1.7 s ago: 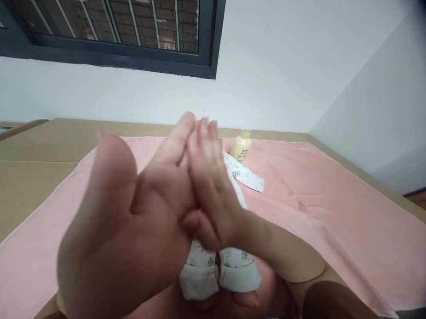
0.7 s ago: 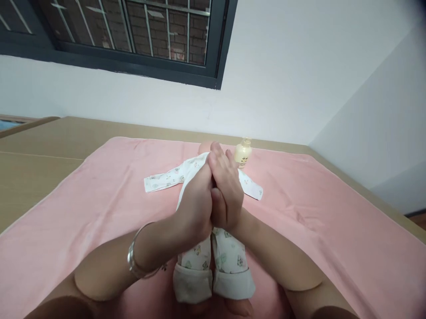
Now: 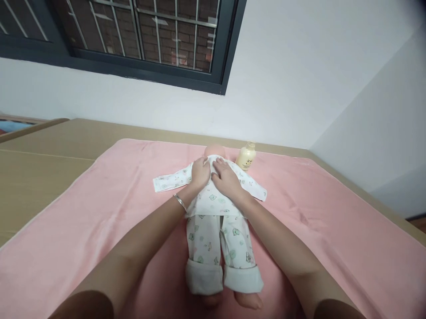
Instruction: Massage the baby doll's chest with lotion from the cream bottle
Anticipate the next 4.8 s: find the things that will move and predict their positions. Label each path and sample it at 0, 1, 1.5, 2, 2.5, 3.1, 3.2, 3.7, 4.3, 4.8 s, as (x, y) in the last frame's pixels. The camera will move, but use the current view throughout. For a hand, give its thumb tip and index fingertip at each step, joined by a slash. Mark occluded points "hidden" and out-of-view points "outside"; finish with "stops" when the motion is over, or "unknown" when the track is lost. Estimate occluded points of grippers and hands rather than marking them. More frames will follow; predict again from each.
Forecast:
left hand: (207, 162)/(210, 159) (207, 164)/(209, 159) (209, 164)/(209, 165) (209, 164)/(211, 164) (210, 163)/(211, 167) (213, 164)/(211, 169) (213, 166)/(211, 170) (214, 165)/(211, 169) (213, 165)/(212, 166) (212, 165)/(212, 164)
right hand: (214, 173)/(212, 161) (213, 169)/(217, 159) (217, 165)/(221, 162) (216, 168)/(219, 166) (217, 167)/(217, 165) (220, 168)/(222, 174) (220, 165)/(222, 170) (224, 173)/(223, 177) (222, 169)/(224, 176) (220, 168)/(222, 169)

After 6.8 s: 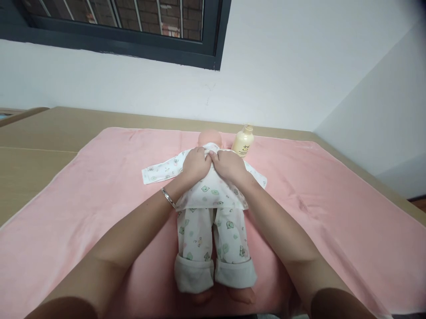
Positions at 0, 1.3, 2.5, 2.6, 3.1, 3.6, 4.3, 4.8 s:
right hand: (211, 152)/(216, 162) (213, 153)/(213, 157) (213, 157)/(215, 163) (212, 159)/(213, 164) (214, 153)/(215, 157) (215, 156)/(214, 163) (214, 156)/(213, 160) (217, 159)/(213, 161)

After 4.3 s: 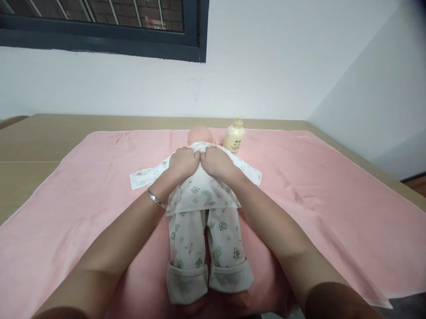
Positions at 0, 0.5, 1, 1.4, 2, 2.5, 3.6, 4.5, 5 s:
right hand: (205, 154)/(205, 159) (208, 158)/(205, 159) (202, 152)/(207, 144) (202, 154)/(202, 154) (204, 160)/(204, 162) (203, 157)/(203, 160) (204, 150)/(208, 159) stops

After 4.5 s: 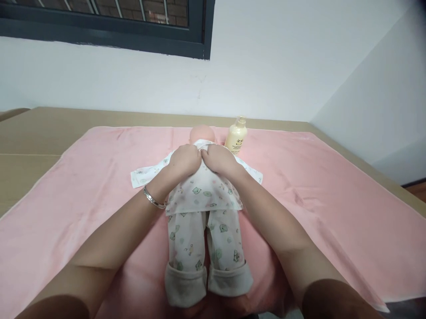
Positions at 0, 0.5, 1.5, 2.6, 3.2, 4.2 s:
left hand: (197, 153)/(195, 160) (196, 155)/(197, 160) (193, 148)/(196, 149) (190, 146)/(197, 155) (193, 148)/(197, 147) (218, 102)/(226, 111)
right hand: (204, 150)/(206, 159) (204, 150)/(207, 156) (206, 146)/(206, 132) (206, 147)/(202, 128) (196, 160)/(191, 147) (237, 129)/(232, 112)

